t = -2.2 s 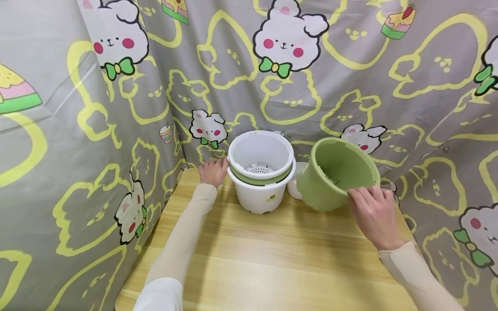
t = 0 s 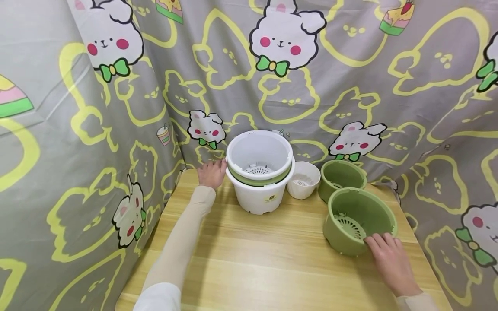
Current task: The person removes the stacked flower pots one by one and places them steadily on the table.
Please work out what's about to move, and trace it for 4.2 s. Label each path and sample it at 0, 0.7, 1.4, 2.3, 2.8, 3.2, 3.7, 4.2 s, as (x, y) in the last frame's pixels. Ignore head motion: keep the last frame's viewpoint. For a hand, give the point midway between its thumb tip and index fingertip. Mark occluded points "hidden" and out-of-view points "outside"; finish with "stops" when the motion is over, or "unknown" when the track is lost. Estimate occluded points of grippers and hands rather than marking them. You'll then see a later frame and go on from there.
right hand: (372, 246) (372, 244) (355, 222) (270, 182) (267, 178) (264, 177) (262, 177) (260, 178)

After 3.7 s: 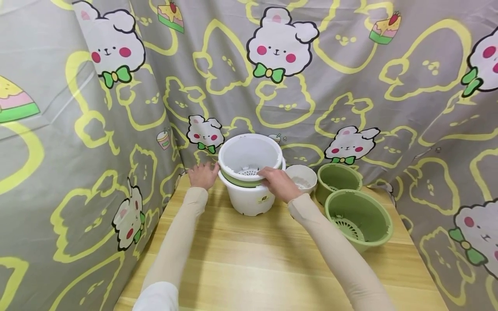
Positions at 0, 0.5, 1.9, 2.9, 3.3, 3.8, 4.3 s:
white plastic flower pot: (251, 159) (249, 159) (249, 157) (250, 144) (261, 134) (288, 139) (304, 155)
right hand: (260, 179) (257, 180) (260, 173) (264, 153) (279, 144) (310, 150) (331, 169)

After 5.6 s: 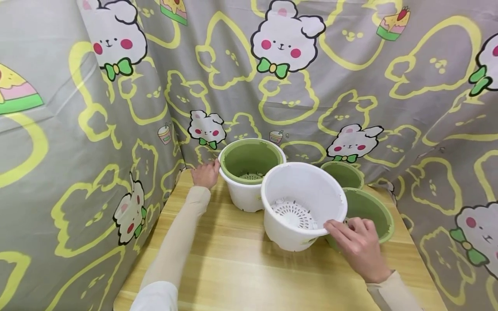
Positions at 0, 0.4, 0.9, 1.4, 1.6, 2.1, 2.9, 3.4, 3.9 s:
white plastic flower pot: (301, 206) (301, 213) (300, 220) (302, 217) stops
right hand: (331, 228) (328, 236) (326, 242) (327, 236) (329, 237) (328, 237) (303, 210) (265, 185) (255, 187)

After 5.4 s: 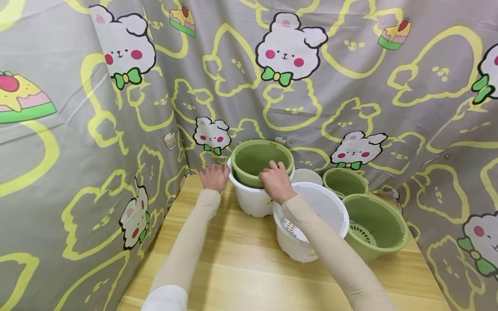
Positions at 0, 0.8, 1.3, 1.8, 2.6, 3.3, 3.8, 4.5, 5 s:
green plastic flower pot: (261, 163) (263, 164) (263, 164) (261, 161) (263, 150) (258, 159) (255, 177) (248, 211) (243, 234)
left hand: (223, 166) (223, 166) (224, 166) (223, 166) (224, 165) (222, 171) (212, 176) (223, 171) (224, 166)
right hand: (264, 181) (267, 176) (268, 176) (267, 171) (273, 159) (278, 169) (281, 200) (276, 233) (268, 254)

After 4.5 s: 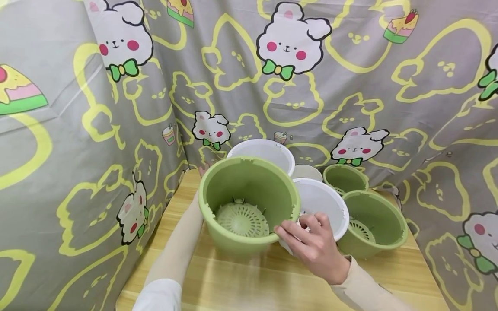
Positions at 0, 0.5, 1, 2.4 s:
green plastic flower pot: (248, 208) (242, 232) (244, 234) hidden
right hand: (278, 232) (268, 252) (266, 260) unknown

